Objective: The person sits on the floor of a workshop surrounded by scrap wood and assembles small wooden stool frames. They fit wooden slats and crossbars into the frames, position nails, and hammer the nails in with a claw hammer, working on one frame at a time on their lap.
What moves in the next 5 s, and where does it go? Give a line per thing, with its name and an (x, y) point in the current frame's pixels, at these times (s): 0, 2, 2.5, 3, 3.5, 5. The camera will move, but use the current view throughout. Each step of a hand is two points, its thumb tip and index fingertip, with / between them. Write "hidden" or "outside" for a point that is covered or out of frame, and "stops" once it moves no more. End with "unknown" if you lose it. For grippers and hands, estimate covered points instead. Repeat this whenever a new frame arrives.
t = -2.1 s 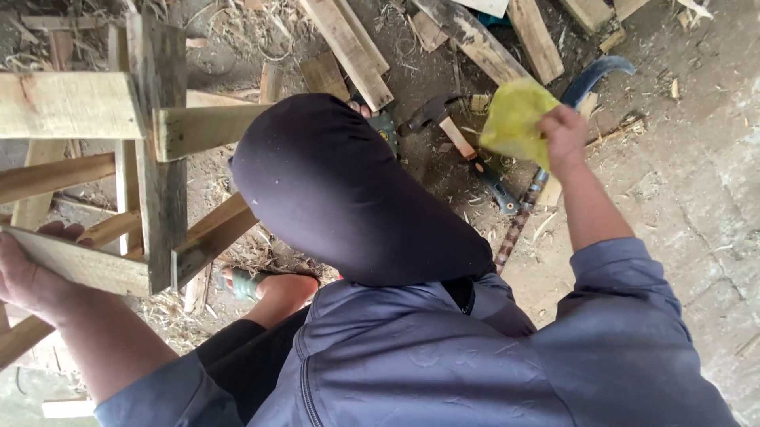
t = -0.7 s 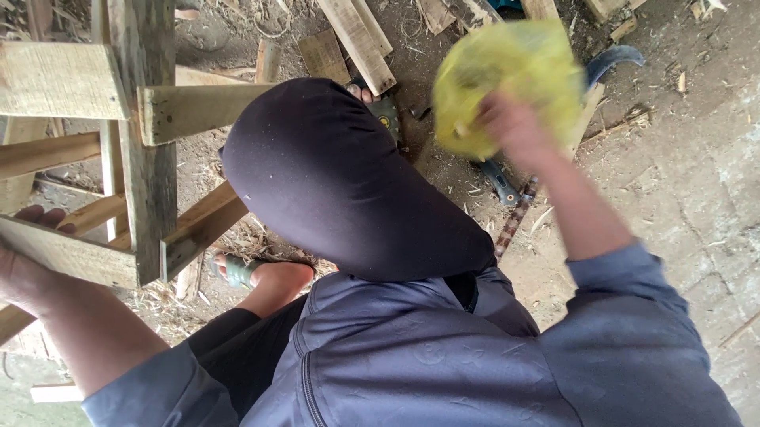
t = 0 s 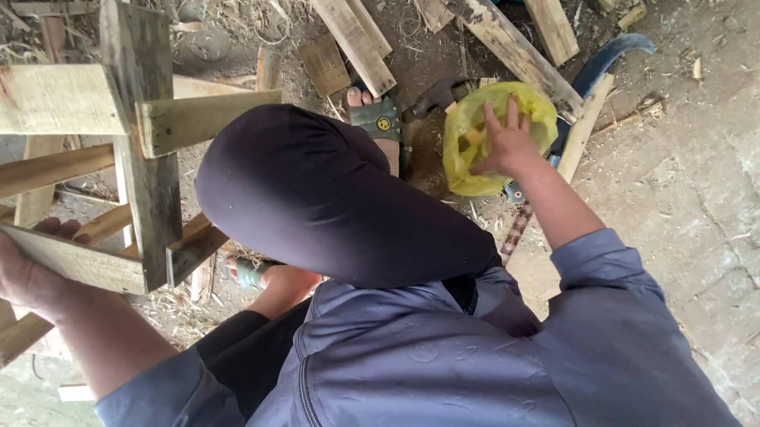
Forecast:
yellow plastic bag: (496, 133) (495, 84) (370, 293) (432, 221) (535, 111) (546, 143)
wooden stool frame with slats: (101, 172) (48, 254) stops
left hand: outside/(13, 218) (249, 376)/(271, 263) (278, 294)/(281, 248) (319, 296)/(316, 210) (408, 301)/(408, 233) (357, 287)/(382, 247)
right hand: (470, 174)/(485, 98) (539, 171)/(546, 152) outside (409, 258)/(401, 241) (506, 103)/(507, 105) (553, 115)/(552, 122)

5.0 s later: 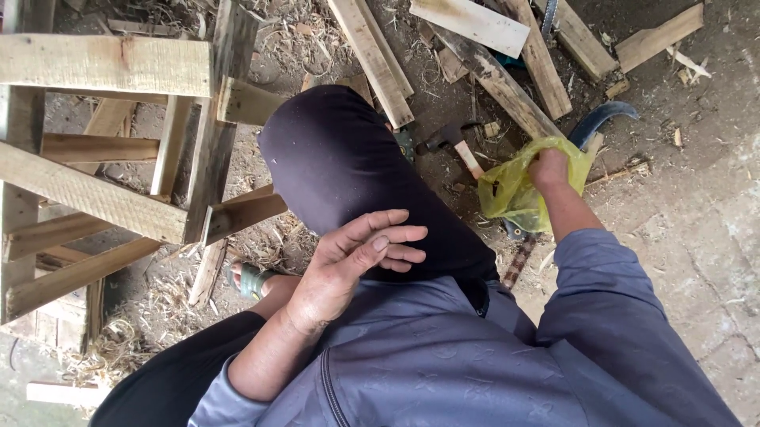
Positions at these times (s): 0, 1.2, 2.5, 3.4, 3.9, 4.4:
yellow plastic bag: (532, 186) (548, 211) stops
small bunch of nails: hidden (400, 215) (336, 242) (336, 231) (334, 249) hidden
left hand: (381, 240)/(404, 213) (391, 227)/(386, 191) (316, 202)/(343, 208) (324, 227)/(332, 224) (344, 252)/(338, 241) (377, 280)/(384, 261)
right hand: (540, 162)/(538, 168) (414, 209)/(411, 199) (341, 238)/(330, 237) (351, 229)/(338, 224) (331, 242)/(340, 250) (375, 267)/(378, 264)

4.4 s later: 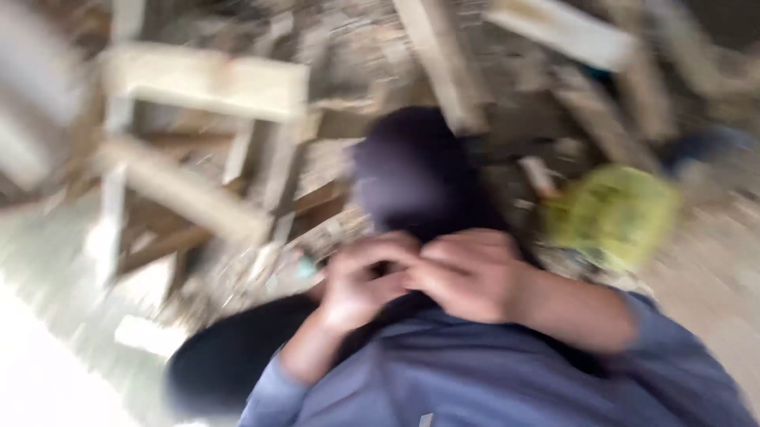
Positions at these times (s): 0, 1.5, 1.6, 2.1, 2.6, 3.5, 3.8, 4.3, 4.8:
claw hammer: (540, 180) (593, 152) (602, 137) (596, 95) (519, 140) (286, 248) (254, 285) (252, 275) (258, 278)
wooden stool frame with slats: (196, 166) (196, 166) (196, 166) (196, 166) (196, 166) (196, 188) (184, 201) (172, 207) (176, 202)
left hand: (407, 287)/(415, 269) (283, 244)/(274, 239) (283, 242)/(276, 237) (281, 240)/(275, 237) (284, 235)/(277, 236) (288, 232)/(281, 230) (287, 233)/(281, 234) (281, 236)/(276, 242) (288, 232)/(282, 239)
right hand: (407, 273)/(410, 270) (586, 129)/(588, 121) (601, 100)/(597, 103) (617, 70)/(614, 88) (506, 124)/(509, 100) (328, 231)/(317, 210) (309, 253)/(274, 226) (306, 245)/(262, 222) (308, 248)/(269, 224)

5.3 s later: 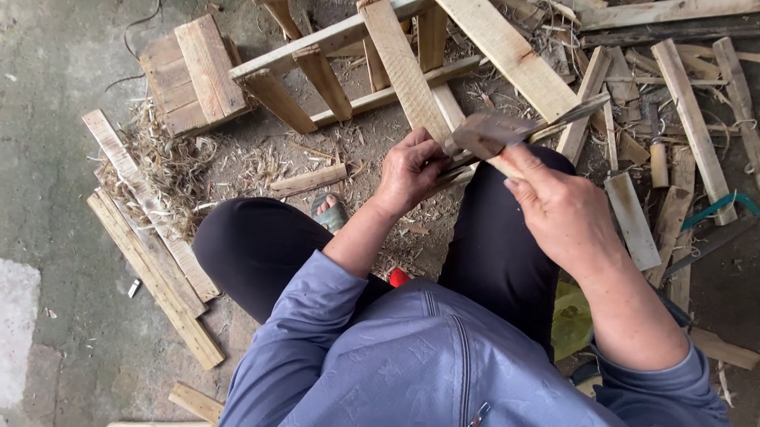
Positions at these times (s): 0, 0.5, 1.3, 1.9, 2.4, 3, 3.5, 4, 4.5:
claw hammer: (506, 161) (508, 159) (499, 164) (500, 161) (498, 162) (496, 153) (484, 144) (495, 161) (488, 162)
left hand: (447, 164)/(441, 165) (443, 166)/(443, 164) (442, 166)/(444, 163) (447, 173)/(445, 165) (439, 169)/(441, 165) (442, 168)/(439, 167) (441, 167)/(440, 167) (434, 164)/(434, 165) (430, 167)/(431, 165)
right hand: (513, 181)/(506, 143) (519, 181)/(508, 138) (515, 183)/(499, 138) (517, 184)/(505, 137) (517, 185)/(508, 143) (505, 172)/(493, 135) (494, 159)/(480, 126) (511, 177)/(497, 133) (505, 182)/(497, 141)

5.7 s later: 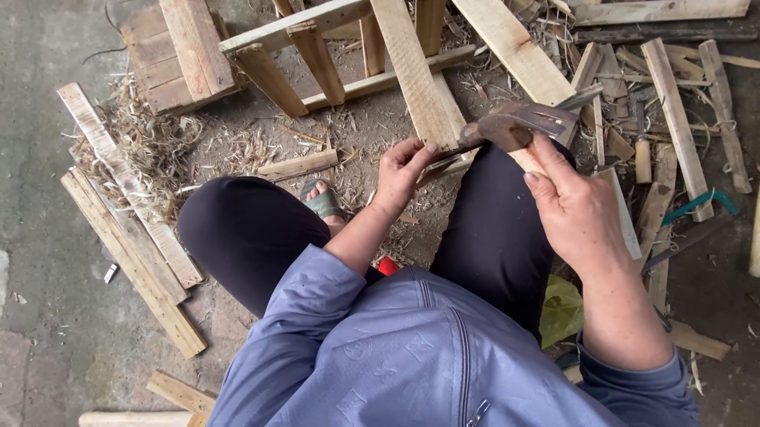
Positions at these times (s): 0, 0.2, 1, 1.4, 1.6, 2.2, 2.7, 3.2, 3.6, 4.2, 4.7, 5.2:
claw hammer: (525, 154) (513, 155) (499, 172) (500, 180) (513, 181) (495, 174) (496, 184) (504, 175) (501, 171) (527, 166) (510, 153) (491, 168)
left hand: (431, 150)/(434, 152) (435, 150)/(434, 162) (440, 152)/(431, 168) (442, 151)/(435, 168) (440, 154)/(433, 169) (442, 142)/(435, 158) stops
right hand: (535, 180)/(539, 138) (524, 181)/(523, 141) (512, 192)/(505, 163) (505, 196)/(501, 170) (517, 202)/(516, 169) (504, 201)/(505, 167) (504, 209)/(504, 174) (509, 198)/(510, 163) (507, 196)/(512, 160) (530, 186)/(532, 144) (517, 174)/(515, 136) (496, 189)/(495, 158)

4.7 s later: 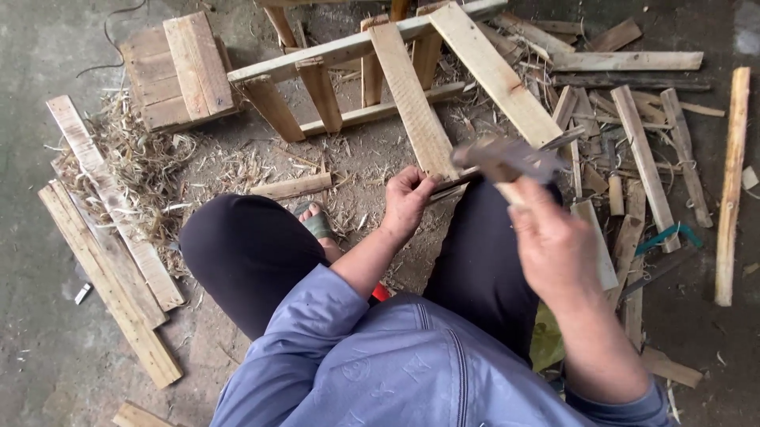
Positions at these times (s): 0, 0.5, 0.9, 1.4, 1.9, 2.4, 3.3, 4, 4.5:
claw hammer: (511, 187) (493, 200) (502, 203) (494, 216) (496, 215) (508, 207) (512, 197) (507, 199) (508, 211)
wooden stool frame with slats: (404, 93) (404, 93) (408, 95) (408, 98) (403, 96) (403, 94) (419, 105) stops
left hand: (442, 179)/(435, 191) (444, 178)/(439, 193) (446, 177)/(439, 191) (442, 184)/(435, 196) (441, 178)/(432, 189) (438, 171)/(428, 187) (437, 172)/(429, 183) (438, 172)/(430, 183) (442, 148)/(436, 166)
right hand: (517, 206)/(515, 172) (497, 219)/(496, 191) (507, 220)/(506, 190) (500, 242)/(502, 212) (502, 236)/(506, 201) (508, 225)/(514, 194) (514, 215)/(518, 185) (506, 218)/(511, 186) (513, 234)/(519, 205)

